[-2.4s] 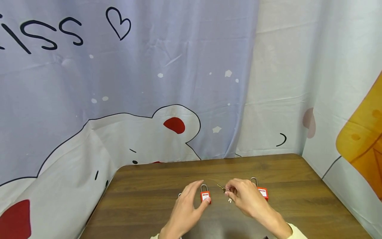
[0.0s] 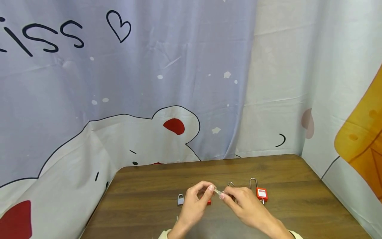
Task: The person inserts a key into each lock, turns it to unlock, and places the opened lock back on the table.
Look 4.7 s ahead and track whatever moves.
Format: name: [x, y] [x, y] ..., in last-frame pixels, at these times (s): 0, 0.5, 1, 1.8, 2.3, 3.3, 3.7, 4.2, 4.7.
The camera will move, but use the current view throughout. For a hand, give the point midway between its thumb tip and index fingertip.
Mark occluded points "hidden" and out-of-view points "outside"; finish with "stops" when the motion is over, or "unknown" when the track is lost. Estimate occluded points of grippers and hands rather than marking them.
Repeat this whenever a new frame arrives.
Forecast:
red padlock with white label: [209, 202] [209, 202] [209, 202] [208, 197] [206, 194] [208, 193] [208, 198] [207, 197] [205, 190]
long metal key with ring: [218, 192] [224, 190] [233, 194] [234, 195] [234, 196] [232, 197] [232, 196] [230, 194] [230, 189]
left hand: [213, 185] [209, 181] [206, 183] [206, 188] [204, 191] [206, 196] [206, 196] [204, 194] [204, 186]
right hand: [220, 197] [226, 197] [235, 199] [237, 202] [237, 202] [235, 202] [234, 202] [231, 199] [231, 195]

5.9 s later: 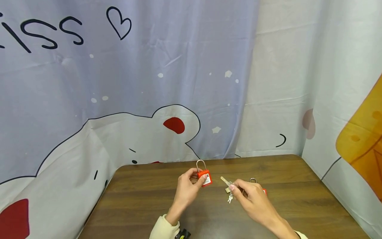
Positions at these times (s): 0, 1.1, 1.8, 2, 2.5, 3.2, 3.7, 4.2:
red padlock with white label: [205, 177] [203, 174] [204, 176] [204, 177] [205, 179] [207, 180] [213, 184] [213, 184]
long metal key with ring: [226, 182] [219, 185] [216, 186] [216, 187] [217, 188] hidden hidden [221, 193]
left hand: [203, 173] [199, 169] [199, 171] [199, 172] [200, 173] [203, 175] [208, 179] [208, 179]
right hand: [227, 188] [220, 192] [218, 193] stops

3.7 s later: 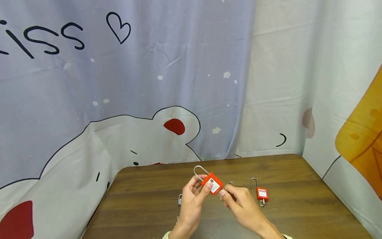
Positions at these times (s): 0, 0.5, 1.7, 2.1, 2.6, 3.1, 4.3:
red padlock with white label: [213, 184] [213, 184] [215, 195] [216, 202] [215, 206] [216, 207] [213, 202]
long metal key with ring: hidden [221, 192] [218, 207] [216, 213] [215, 217] [215, 218] [215, 214]
left hand: [208, 178] [208, 179] [213, 191] [215, 198] [215, 201] [215, 202] [212, 197]
right hand: [219, 195] [219, 195] [227, 177] [215, 185] [210, 195] [211, 191] [211, 185]

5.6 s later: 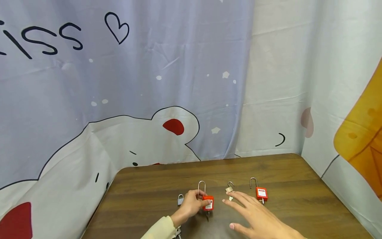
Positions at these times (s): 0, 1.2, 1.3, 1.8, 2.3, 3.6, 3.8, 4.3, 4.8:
left hand: [207, 198] [205, 196] [204, 195] [201, 192] [200, 187] [178, 182] [173, 182] [163, 184] [157, 187]
right hand: [224, 211] [226, 214] [226, 214] [226, 212] [226, 208] [207, 187] [201, 186] [186, 191] [177, 202]

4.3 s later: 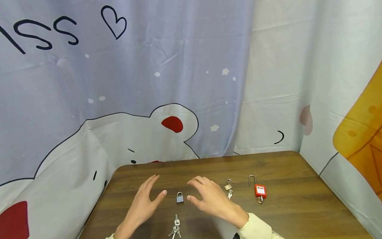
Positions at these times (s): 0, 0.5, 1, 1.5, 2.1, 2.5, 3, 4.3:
bunch of silver keys: [176, 228] [176, 228] [176, 228] [171, 232] [174, 232] [176, 225] [176, 224] [179, 204]
left hand: [161, 181] [156, 185] [153, 187] [152, 189] stops
right hand: [186, 189] [176, 200] [174, 214] [173, 219] [177, 220] [179, 219] [180, 219] [180, 200]

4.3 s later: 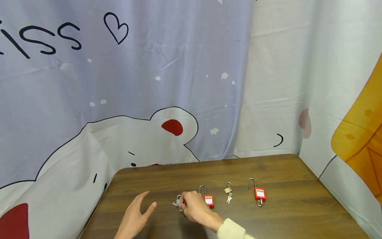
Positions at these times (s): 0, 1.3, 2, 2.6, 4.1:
bunch of silver keys: [178, 206] [219, 182] [221, 179] [219, 182] [216, 190]
left hand: [153, 194] [172, 188] [192, 177] [207, 172] [209, 178]
right hand: [179, 203] [217, 178] [220, 174] [218, 178] [214, 181]

